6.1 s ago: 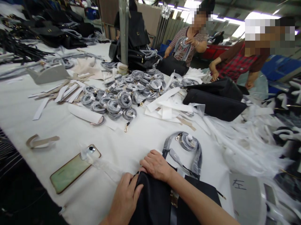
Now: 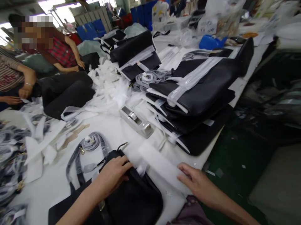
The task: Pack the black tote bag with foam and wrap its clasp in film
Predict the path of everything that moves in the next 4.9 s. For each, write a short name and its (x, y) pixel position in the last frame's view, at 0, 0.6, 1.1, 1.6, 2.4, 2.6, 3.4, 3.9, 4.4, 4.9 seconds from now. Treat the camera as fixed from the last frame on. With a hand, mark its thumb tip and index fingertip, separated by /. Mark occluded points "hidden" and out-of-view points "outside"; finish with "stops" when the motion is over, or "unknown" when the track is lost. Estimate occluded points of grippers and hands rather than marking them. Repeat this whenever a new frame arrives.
black tote bag: (115, 199) (103, 196) (97, 203) (97, 201) (93, 190) (101, 187) (100, 184) (96, 186) (92, 186) (95, 192)
white foam strip: (164, 167) (130, 154) (130, 161) (129, 162) (122, 153) (123, 153) (124, 160) (125, 162) (120, 167) (117, 168)
left hand: (128, 173)/(133, 169) (123, 180)/(125, 183) (128, 184)/(132, 183) (135, 176)/(142, 169) (116, 174)/(119, 166) (117, 165)/(114, 148) (116, 162)/(117, 157) (103, 158)/(108, 161) (90, 158)/(94, 155) (109, 167)/(108, 157)
right hand: (177, 174)/(176, 177) (141, 171)/(143, 169) (145, 187)/(154, 188) (143, 184)/(146, 189) (122, 159)/(125, 168) (124, 161)/(127, 169) (126, 164)/(128, 172) (127, 165)/(129, 174) (126, 172)/(125, 178) (124, 171)/(122, 176)

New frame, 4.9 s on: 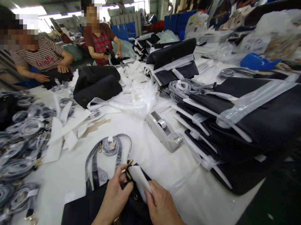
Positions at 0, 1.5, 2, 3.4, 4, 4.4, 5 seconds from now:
black tote bag: (115, 205) outside outside outside stops
white foam strip: (141, 182) (163, 195) (155, 194) (148, 176) stops
left hand: (132, 179)/(131, 165) (159, 173)/(151, 177) (157, 173)/(154, 174) outside outside outside/(105, 221) outside/(104, 221)
right hand: (148, 189)/(144, 192) (175, 220)/(167, 210) (144, 211)/(143, 211) (140, 211)/(132, 198) (141, 209)/(132, 198) (132, 221)/(127, 212) (120, 217)/(117, 218)

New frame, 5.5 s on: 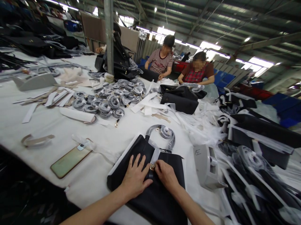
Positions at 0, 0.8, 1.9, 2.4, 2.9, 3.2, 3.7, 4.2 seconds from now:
right hand: (157, 164)/(155, 166) (155, 169)/(153, 171) (155, 171)/(155, 174) (157, 165)/(156, 167) (155, 173)/(153, 173) (154, 171)/(154, 174) (153, 164)/(153, 167) (156, 172)/(152, 169)

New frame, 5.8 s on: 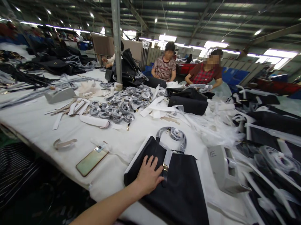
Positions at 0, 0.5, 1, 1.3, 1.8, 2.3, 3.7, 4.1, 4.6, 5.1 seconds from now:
black tote bag: (167, 181) (166, 175) (166, 185) (169, 185) (168, 182) stops
translucent plastic film strip: (115, 153) (115, 153) (115, 153) (115, 153) (115, 153) hidden (160, 165) (163, 174) (165, 177) (161, 178)
left hand: (165, 178)/(164, 165) (142, 158)/(147, 153) (141, 163)/(142, 155) (141, 164)/(143, 156) (133, 158)/(131, 152) unknown

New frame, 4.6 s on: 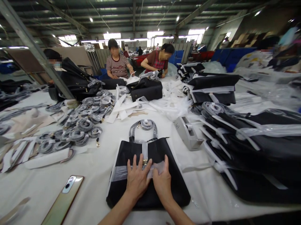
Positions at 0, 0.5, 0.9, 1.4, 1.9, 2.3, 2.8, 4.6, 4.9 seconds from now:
translucent plastic film strip: (140, 171) (139, 173) (140, 175) (163, 169) (150, 163) (146, 170) (142, 166) (126, 171) (131, 170)
left hand: (149, 172)/(151, 159) (147, 173)/(149, 159) (146, 174)/(149, 160) (147, 174)/(149, 160) (147, 170)/(149, 159) (146, 170)/(149, 159) (142, 166)/(145, 156) (82, 147)/(89, 138) (79, 166)/(74, 167)
right hand: (157, 165)/(166, 155) (199, 166)/(194, 171) (188, 162)/(189, 166) (210, 156)/(210, 160) (165, 153)/(172, 169) (150, 170)/(156, 181) (146, 165)/(145, 175) (136, 171)/(139, 169) (136, 168)/(139, 170)

